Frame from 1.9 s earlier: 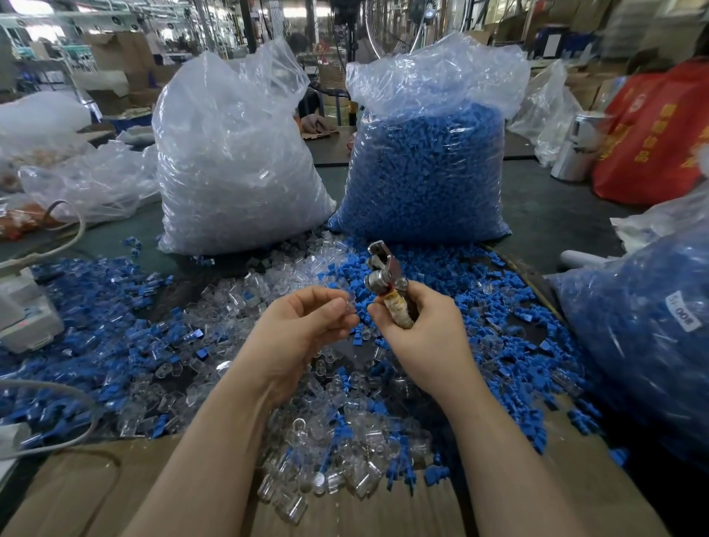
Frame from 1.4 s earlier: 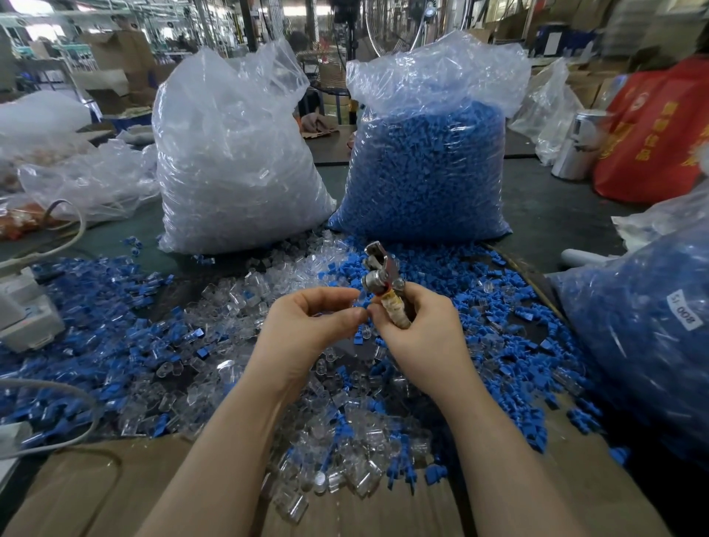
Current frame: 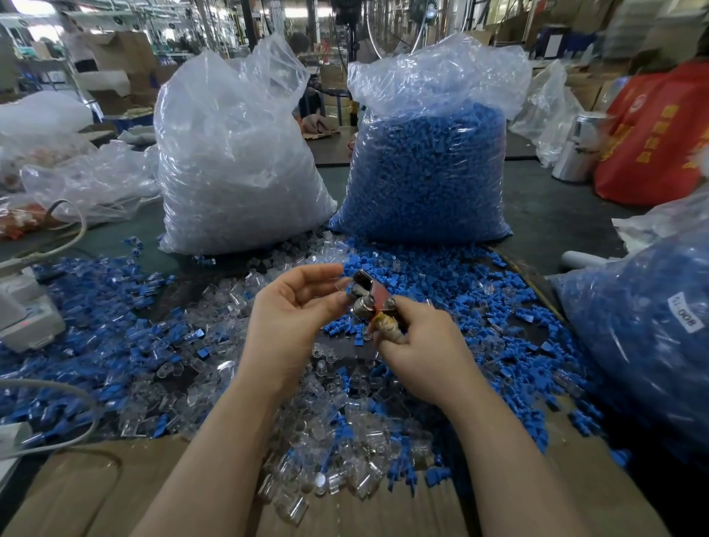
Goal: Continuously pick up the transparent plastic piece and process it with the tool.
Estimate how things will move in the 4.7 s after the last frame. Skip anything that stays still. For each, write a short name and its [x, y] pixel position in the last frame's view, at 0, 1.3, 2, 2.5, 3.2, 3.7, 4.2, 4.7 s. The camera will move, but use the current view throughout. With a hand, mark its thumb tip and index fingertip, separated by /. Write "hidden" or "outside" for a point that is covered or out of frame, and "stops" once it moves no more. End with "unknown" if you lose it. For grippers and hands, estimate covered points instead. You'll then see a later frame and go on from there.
metal crimping pliers: [377, 307] [396, 292] [388, 297] [383, 299] [376, 297] [379, 295] [394, 285] [405, 276]
transparent plastic pieces: hidden hidden hidden hidden [349, 314] [349, 313] [349, 312] [350, 291]
left hand: [353, 298]/[344, 271] [183, 272]/[205, 272] [331, 331]/[343, 331] [329, 335]/[335, 339] [351, 323]/[359, 304] [334, 365]/[330, 357] [351, 316]/[349, 306] [354, 307]/[353, 291]
right hand: [379, 335]/[375, 327] [392, 322]/[396, 316] [388, 324]/[390, 318] [385, 328]/[390, 325] [367, 322]/[370, 315] [369, 317]/[376, 311] [375, 301]/[385, 310] [379, 292]/[383, 304]

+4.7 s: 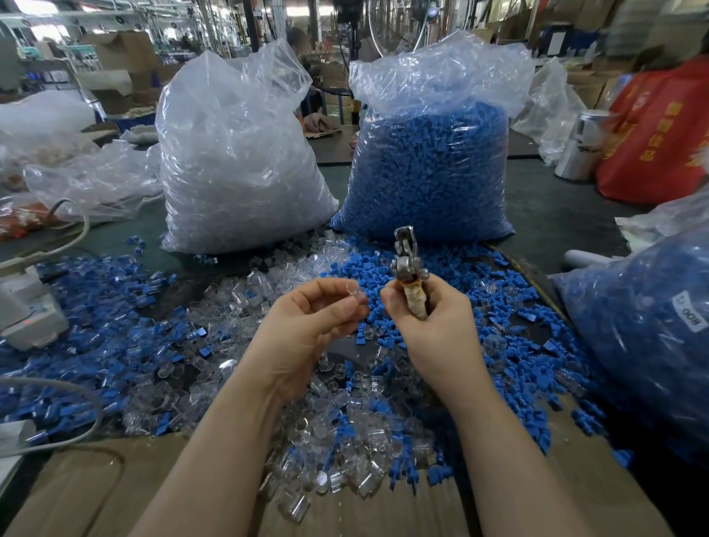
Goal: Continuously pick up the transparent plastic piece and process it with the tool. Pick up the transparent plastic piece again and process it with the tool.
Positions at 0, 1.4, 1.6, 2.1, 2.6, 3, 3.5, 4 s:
metal crimping pliers: [409, 273] [392, 289] [383, 298] [392, 283] [390, 286] [379, 301] stops
left hand: [358, 304]/[357, 289] [352, 290]/[347, 265] [351, 288]/[346, 263] [367, 305]/[367, 292] [365, 304]/[365, 290] [353, 290]/[342, 267] [354, 294]/[344, 266] [351, 292]/[342, 261]
right hand: [382, 289]/[387, 302] [375, 310]/[379, 307] [373, 323]/[372, 315] [367, 301]/[372, 296] [364, 304]/[370, 300] [364, 324]/[367, 312] [381, 327]/[375, 323] [383, 330]/[373, 316]

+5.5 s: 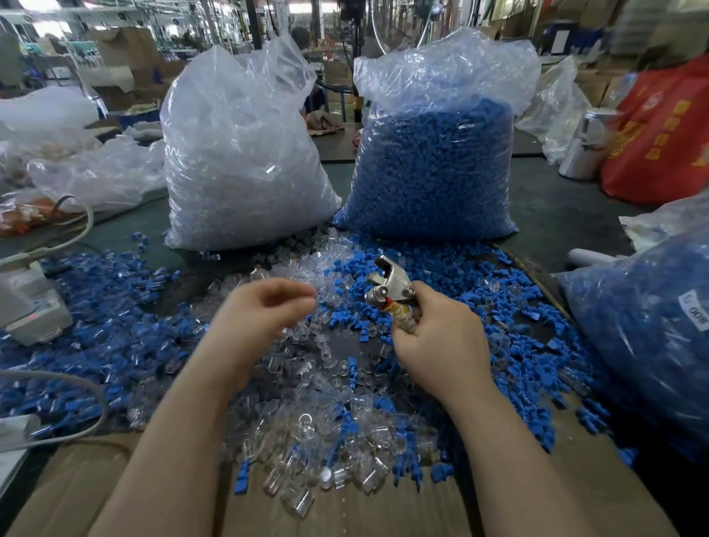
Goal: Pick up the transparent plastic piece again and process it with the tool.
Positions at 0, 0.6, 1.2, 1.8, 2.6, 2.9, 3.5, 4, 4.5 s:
metal crimping pliers: [394, 295] [393, 296] [383, 300] [378, 299] [410, 275] [400, 280] [398, 281] [400, 280] [385, 295]
transparent plastic pieces: hidden hidden hidden [357, 314] [355, 291] [360, 294] [369, 297] [337, 270] [347, 272]
left hand: [315, 307]/[315, 296] [351, 351]/[367, 355] [360, 328]/[363, 319] [358, 319]/[359, 304] [354, 303]/[355, 289] [361, 306]/[364, 292] [377, 309]/[371, 292] [339, 282]/[335, 263] [352, 282]/[341, 257]
right hand: [397, 322]/[398, 319] [396, 325]/[402, 323] [381, 324]/[383, 319] [370, 322]/[365, 303] [381, 292]/[389, 297] [372, 297]/[381, 298] [374, 301]/[382, 303] [379, 294]/[385, 298] [370, 312]/[375, 309]

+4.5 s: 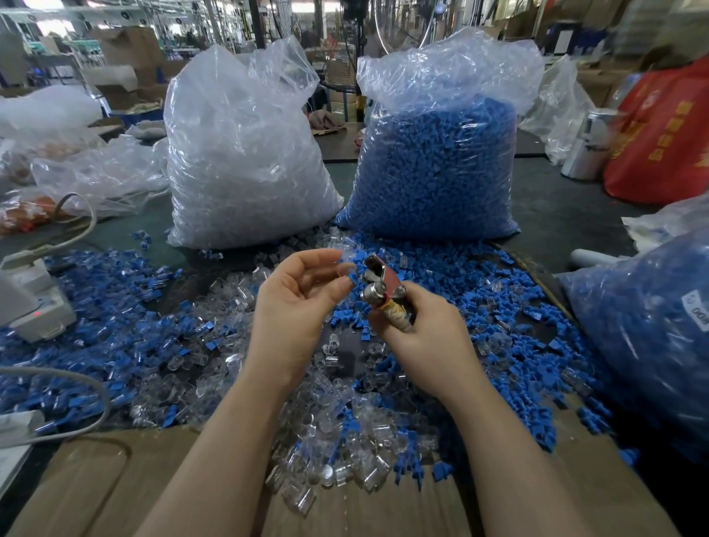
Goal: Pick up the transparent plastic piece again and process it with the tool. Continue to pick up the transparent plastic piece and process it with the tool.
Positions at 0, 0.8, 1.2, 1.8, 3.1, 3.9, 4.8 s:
metal crimping pliers: [385, 295] [383, 300] [394, 292] [392, 293] [402, 293] [385, 293] [400, 282]
transparent plastic pieces: [348, 271] [359, 280] [212, 275] hidden hidden hidden hidden
transparent plastic pieces: hidden hidden hidden hidden [366, 339] [360, 306] [348, 294]
left hand: [353, 281]/[342, 256] [356, 284]/[349, 257] [217, 271]/[223, 268] [146, 276]/[164, 270] [365, 347]/[383, 326] [360, 313]/[362, 296] [350, 301]/[350, 293]
right hand: [371, 312]/[376, 309] [384, 319]/[382, 316] [384, 316]/[393, 318] [387, 318]/[394, 320] [402, 315]/[409, 316] [375, 315]/[376, 306] [376, 296]/[384, 301]

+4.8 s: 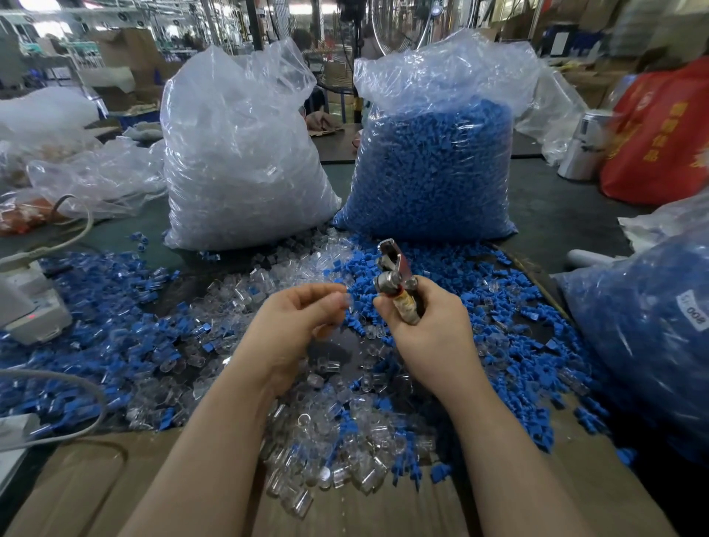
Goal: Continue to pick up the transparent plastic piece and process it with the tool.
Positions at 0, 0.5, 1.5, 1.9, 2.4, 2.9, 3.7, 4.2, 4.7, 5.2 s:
metal crimping pliers: [398, 282] [402, 278] [410, 271] [404, 274] [386, 289] [382, 297] [385, 296] [390, 293] [383, 303] [374, 322]
transparent plastic pieces: [346, 295] [356, 283] [369, 284] [365, 281] [348, 266] [357, 273] [355, 273] [336, 267] hidden hidden
left hand: [348, 302]/[348, 294] [352, 292]/[355, 274] [372, 292]/[368, 272] [371, 292]/[365, 274] [350, 273]/[347, 256] [360, 283]/[353, 256] [351, 282]/[353, 256] [328, 276]/[325, 265] unknown
right hand: [373, 296]/[382, 301] [375, 290]/[384, 299] [379, 286]/[382, 288] [378, 289]/[377, 288] [372, 309]/[378, 310] [374, 314]/[374, 313] [385, 319]/[385, 321] [385, 317]/[387, 317] [384, 325]/[394, 328] [369, 336]/[391, 331]

